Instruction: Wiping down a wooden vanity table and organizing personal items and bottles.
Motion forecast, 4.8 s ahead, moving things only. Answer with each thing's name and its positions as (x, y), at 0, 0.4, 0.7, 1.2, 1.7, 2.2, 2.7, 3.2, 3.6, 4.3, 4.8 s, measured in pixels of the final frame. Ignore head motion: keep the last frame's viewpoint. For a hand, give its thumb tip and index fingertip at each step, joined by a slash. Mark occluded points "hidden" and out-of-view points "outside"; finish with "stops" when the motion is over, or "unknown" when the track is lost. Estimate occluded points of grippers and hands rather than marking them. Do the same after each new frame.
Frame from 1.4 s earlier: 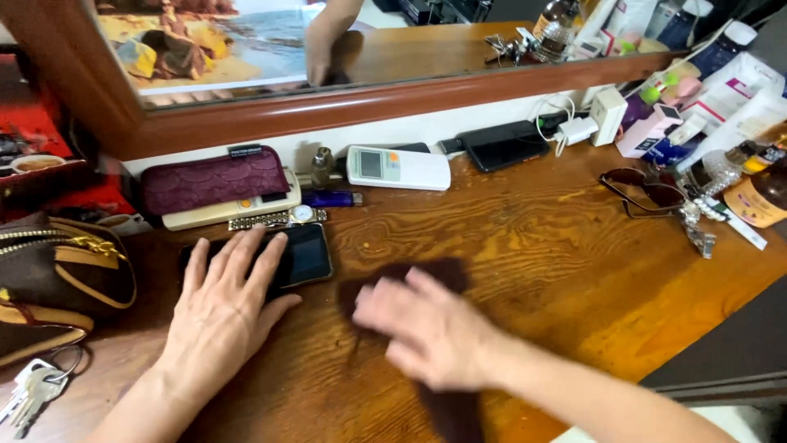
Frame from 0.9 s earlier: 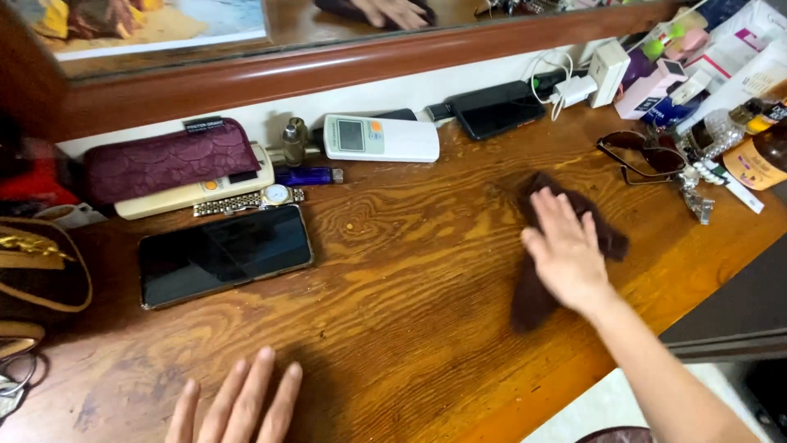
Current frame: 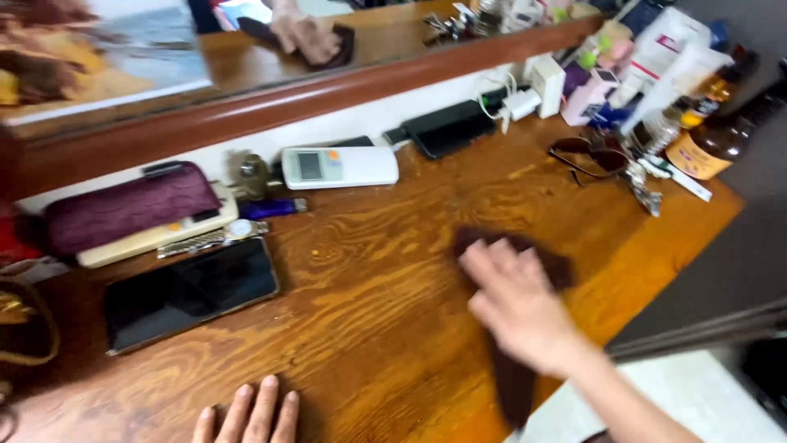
dark brown cloth: (514, 302) (425, 264) (418, 261) (446, 234) (456, 230) stops
white remote control: (339, 166) (339, 166) (339, 166) (350, 162) (358, 149) (400, 165) (371, 178) (361, 161) (338, 159) (338, 164) (342, 168)
left hand: (291, 418)/(289, 389) (295, 384)/(289, 363) (361, 214)/(357, 163) (345, 187)/(346, 140) (359, 175)/(348, 128) (393, 195)/(393, 142) (361, 197)/(367, 156) (326, 293)/(323, 244) (337, 311)/(347, 262) (351, 306)/(350, 262) (337, 260)/(346, 211)
right hand: (479, 305)/(474, 259) (391, 258)/(372, 222) (392, 304)/(360, 263) (418, 241)/(393, 211) (435, 169)/(425, 146) (444, 151)/(430, 112) (392, 201)/(374, 152) (392, 181)/(385, 138) (369, 175)/(361, 129) (374, 180)/(355, 138) (418, 240)/(403, 197)

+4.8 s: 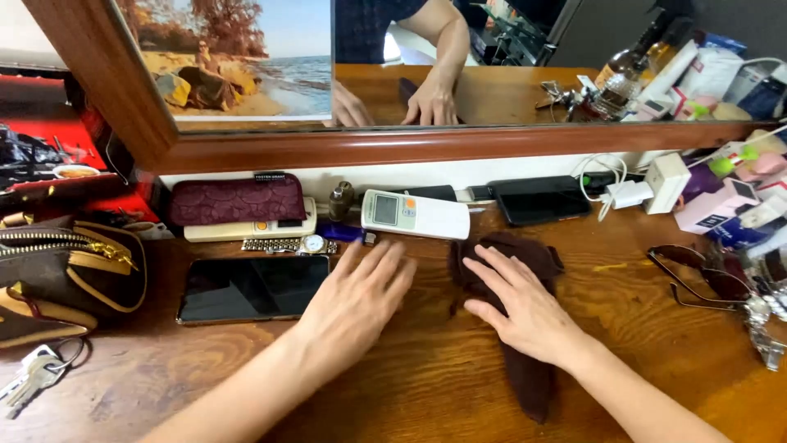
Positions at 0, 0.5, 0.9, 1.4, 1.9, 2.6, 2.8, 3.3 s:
dark brown cloth: (516, 308) (590, 330) (595, 330) (577, 343) (594, 344) (594, 344) (594, 344) (596, 364)
white remote control: (416, 214) (426, 219) (504, 196) (440, 226) (413, 254) (409, 268) stops
black smartphone: (541, 199) (541, 199) (541, 199) (541, 199) (542, 200) (585, 218) (585, 228) (552, 219)
left hand: (384, 299)/(407, 256) (413, 234)/(423, 197) (494, 221)/(496, 182) (429, 254)/(430, 219) (421, 281)/(414, 234) (542, 200)/(589, 225) (580, 204)/(596, 229) (533, 189)/(567, 209)
right hand: (470, 305)/(467, 257) (556, 320)/(551, 286) (552, 322)/(551, 290) (499, 345)/(486, 317) (500, 216)/(499, 185) (583, 263)/(583, 230) (595, 272)/(600, 245) (530, 363)/(536, 310)

